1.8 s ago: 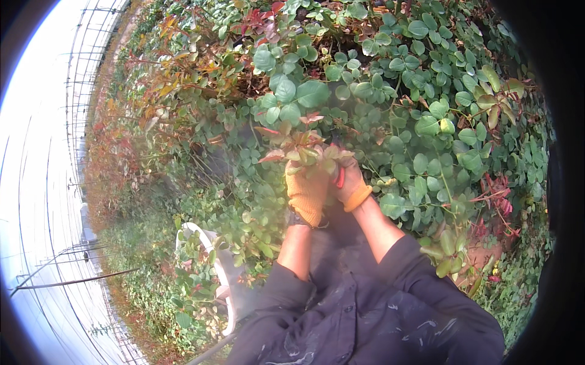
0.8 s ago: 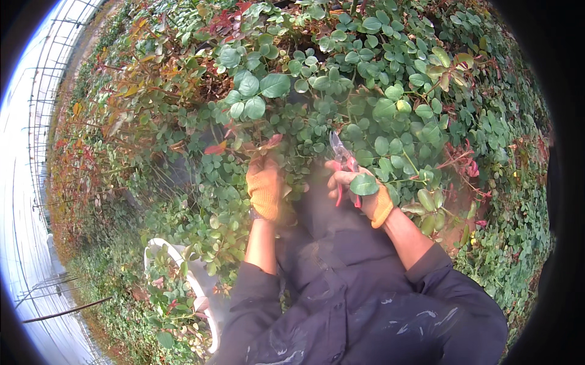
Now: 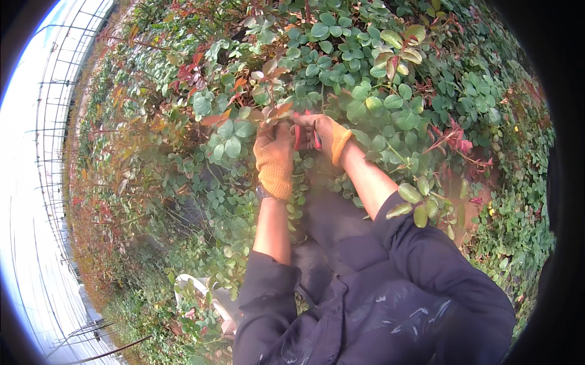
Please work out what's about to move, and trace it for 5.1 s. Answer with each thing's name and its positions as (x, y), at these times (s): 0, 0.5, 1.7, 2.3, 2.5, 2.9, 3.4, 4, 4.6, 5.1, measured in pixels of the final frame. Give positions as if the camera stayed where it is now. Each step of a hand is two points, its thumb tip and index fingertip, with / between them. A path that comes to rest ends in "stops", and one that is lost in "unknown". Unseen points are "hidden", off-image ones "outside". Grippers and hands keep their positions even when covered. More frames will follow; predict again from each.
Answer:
red-handled pruning shears: (303, 130) hidden (315, 207) (324, 208) (325, 204) (325, 202) (320, 211) (260, 244) (275, 316) outside
white plastic bucket: (207, 312) (207, 312) (207, 312) (207, 312) (207, 312) (207, 312) (218, 324) (221, 321) stops
bunch of reddish rose shoots: (261, 108) (268, 68) (196, 336) (206, 328) (214, 325) hidden hidden hidden hidden hidden
left hand: (283, 122)/(282, 109) (290, 87)/(289, 82) (201, 350)/(190, 354) (224, 317)/(213, 311) (236, 319)/(225, 310) (213, 332)/(209, 325) (249, 318)/(244, 317) (262, 324)/(253, 321) (272, 332)/(264, 326) (262, 317)/(259, 314)
right hand: (297, 119)/(293, 123) (297, 118)/(292, 125) (312, 225)/(307, 213) (319, 220)/(313, 207) (320, 216)/(315, 205) (321, 211)/(314, 203) (319, 222)/(311, 213) (274, 261)/(261, 254) (277, 334)/(283, 324) outside

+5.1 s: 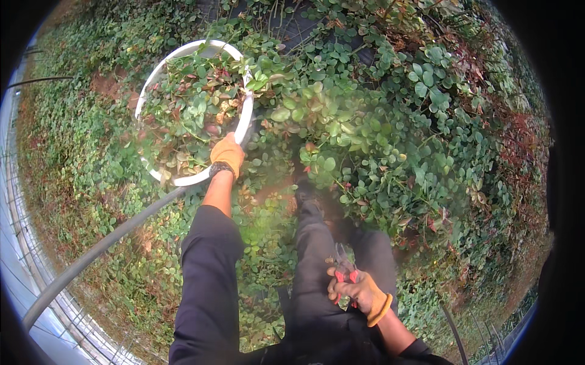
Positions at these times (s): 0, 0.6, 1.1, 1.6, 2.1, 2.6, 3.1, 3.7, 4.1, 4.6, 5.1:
red-handled pruning shears: (346, 272) (402, 299) (420, 307) (429, 305) (475, 284) (482, 255) (478, 227) (466, 200) (463, 207) (471, 201) (468, 227)
white plastic bucket: (194, 113) (265, 163) (317, 222) (323, 227) (349, 245) (450, 256) stops
left hand: (236, 148)/(234, 142) (306, 197)/(302, 189) (351, 254)/(349, 243) (341, 256)/(336, 246) (364, 264)/(358, 261) (434, 261)/(428, 253) (428, 249)/(428, 241) (499, 157)/(502, 144) (488, 146)/(494, 138) (519, 179)/(522, 172) (485, 210)/(488, 198)
right hand: (337, 288)/(331, 275) (398, 312)/(391, 300) (417, 313)/(412, 304) (431, 312)/(420, 306) (474, 287)/(468, 281) (480, 256)/(479, 248) (477, 231)/(476, 223) (464, 208)/(460, 202) (460, 216)/(458, 211) (467, 208)/(465, 203) (469, 232)/(464, 222)

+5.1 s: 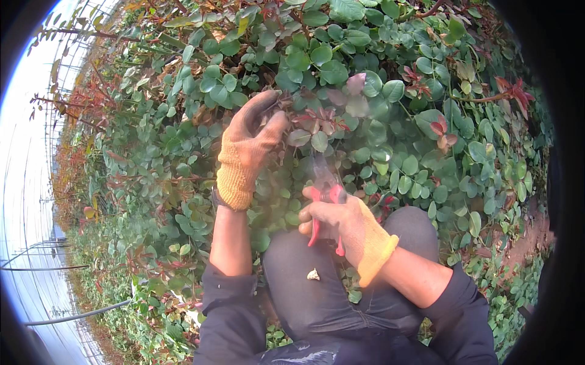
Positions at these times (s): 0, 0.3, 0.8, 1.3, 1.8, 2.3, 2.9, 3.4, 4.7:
red-handled pruning shears: (325, 188) (370, 168) (338, 144) (342, 141) (350, 125) (349, 133) (341, 115) (332, 114) (334, 97)
bunch of leafy rose stems: (320, 125) (342, 113) (265, 65) (281, 85) (274, 79) (279, 78) (251, 69) (243, 60) (249, 48)
left hand: (284, 119)/(271, 97) (352, 123)/(333, 90) (291, 78)/(293, 73) (319, 91)/(313, 85) (298, 98)/(295, 93) (306, 81)/(306, 88) (268, 77)/(269, 66) (272, 70)/(271, 64) (274, 51)/(272, 40)
right hand: (313, 200)/(307, 194) (356, 178)/(343, 177) (323, 143)/(322, 147) (333, 128)/(330, 129) (338, 138)/(335, 147) (333, 140)/(335, 148) (331, 119)/(325, 125) (324, 118)/(319, 123) (321, 104)/(315, 119)

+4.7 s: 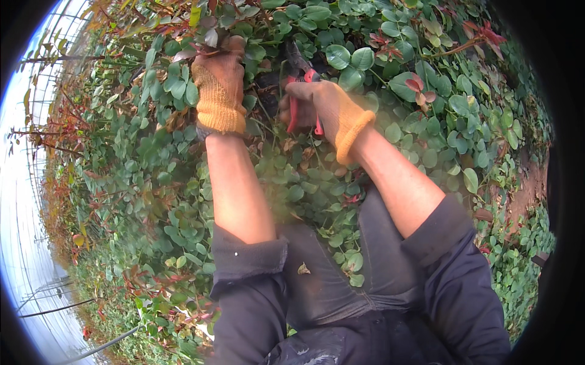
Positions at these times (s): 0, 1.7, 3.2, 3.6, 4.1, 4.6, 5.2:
red-handled pruning shears: (303, 78) (268, 98) (284, 58) (286, 59) (290, 54) (269, 80) (265, 78)
bunch of leafy rose stems: (207, 40) (204, 37) (206, 47) (206, 47) (199, 45) (182, 48) (185, 49)
left hand: (235, 44)/(232, 33) (244, 58)/(232, 40) (240, 57)/(243, 51) (230, 59)/(233, 56) (226, 62)/(231, 55) (216, 67)/(214, 55) (212, 69)/(208, 61)
right hand: (290, 86)/(287, 104) (259, 99)/(252, 104) (283, 69)/(282, 71) (279, 74)/(284, 70) (275, 65)/(281, 75) (255, 77)/(252, 85) (249, 77)/(252, 90)

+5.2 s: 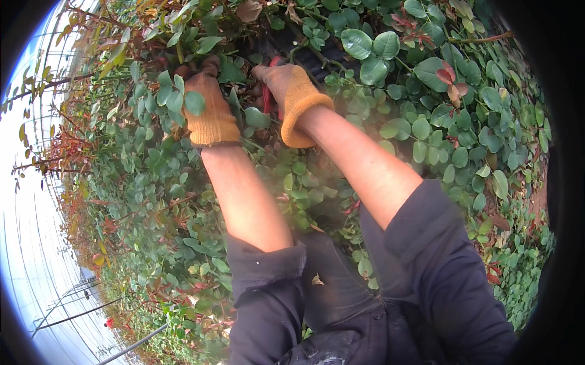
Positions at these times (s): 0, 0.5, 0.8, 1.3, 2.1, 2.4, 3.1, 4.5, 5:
red-handled pruning shears: (271, 71) (266, 73) (268, 71) (272, 67) (272, 75) (263, 72) (267, 61) (268, 84) (269, 81)
bunch of leafy rose stems: (178, 50) (180, 50) (181, 51) (186, 51) (189, 39) (188, 39) (195, 36) (176, 54) (177, 77)
left hand: (212, 67)/(207, 59) (215, 65)/(199, 63) (212, 64)/(203, 63) (217, 64)/(214, 60) (228, 46)/(222, 43) (232, 42)/(215, 44) (225, 55)/(236, 45) (221, 54)/(208, 47) (217, 81)/(200, 59)
right hand: (254, 72)/(259, 85) (250, 74)/(249, 85) (253, 66)/(249, 75) (253, 68)/(254, 81) (253, 87)/(256, 103) (244, 87)/(252, 90) (252, 74)/(253, 81) (255, 97)/(259, 108) (264, 99)/(271, 99)

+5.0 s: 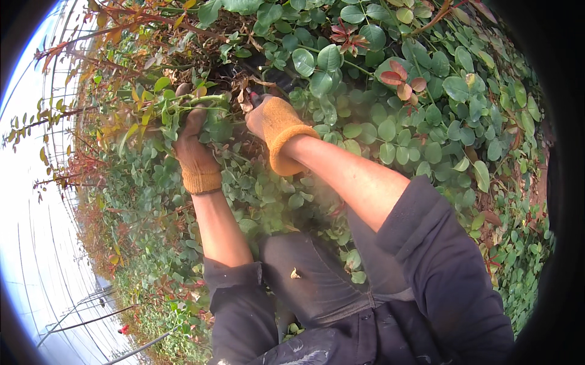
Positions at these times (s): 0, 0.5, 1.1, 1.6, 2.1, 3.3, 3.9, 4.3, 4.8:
red-handled pruning shears: (254, 99) (241, 111) (236, 95) (236, 117) (250, 115) (226, 147) (225, 164) (224, 143) (229, 119)
bunch of leafy rose stems: (169, 108) (158, 137) (160, 149) (105, 312) (165, 312) hidden hidden hidden hidden
left hand: (201, 108)/(187, 89) (187, 124)/(182, 109) (191, 133)/(187, 118) (114, 304)/(99, 282) (178, 346)/(175, 344) (136, 278)/(119, 261) (186, 111)/(181, 98) (192, 142)/(187, 136) (201, 141)/(197, 132)
right hand: (250, 115)/(258, 115) (228, 113)/(231, 120) (220, 95)/(221, 102) (224, 116)/(230, 125) (232, 107)/(236, 110) (226, 156)/(231, 162) (221, 175)/(222, 180) (216, 143)/(218, 151) (216, 121)/(223, 127)

